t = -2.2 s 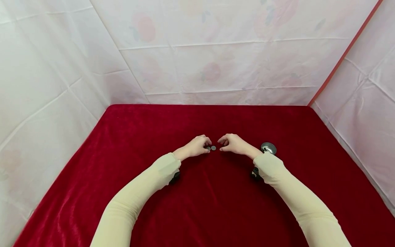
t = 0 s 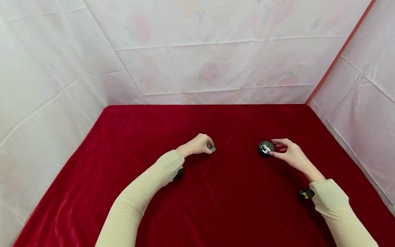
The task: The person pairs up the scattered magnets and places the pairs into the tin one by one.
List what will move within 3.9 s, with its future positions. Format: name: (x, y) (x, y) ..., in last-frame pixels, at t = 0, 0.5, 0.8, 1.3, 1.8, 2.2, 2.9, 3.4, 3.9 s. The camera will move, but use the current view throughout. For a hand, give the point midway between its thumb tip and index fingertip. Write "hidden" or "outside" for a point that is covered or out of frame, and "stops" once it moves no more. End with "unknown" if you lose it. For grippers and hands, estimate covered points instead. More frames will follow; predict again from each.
small dark round magnet: (209, 147) (218, 145) (225, 145) (237, 144) (245, 144) (251, 144) hidden hidden hidden
small dark round magnet: (213, 149) (222, 146) (229, 146) (240, 146) (248, 146) (254, 146) (263, 145) (267, 145) (269, 145)
left hand: (208, 150) (217, 148) (224, 148) (236, 148) (243, 148) (250, 148) (258, 146) (262, 146) (265, 146)

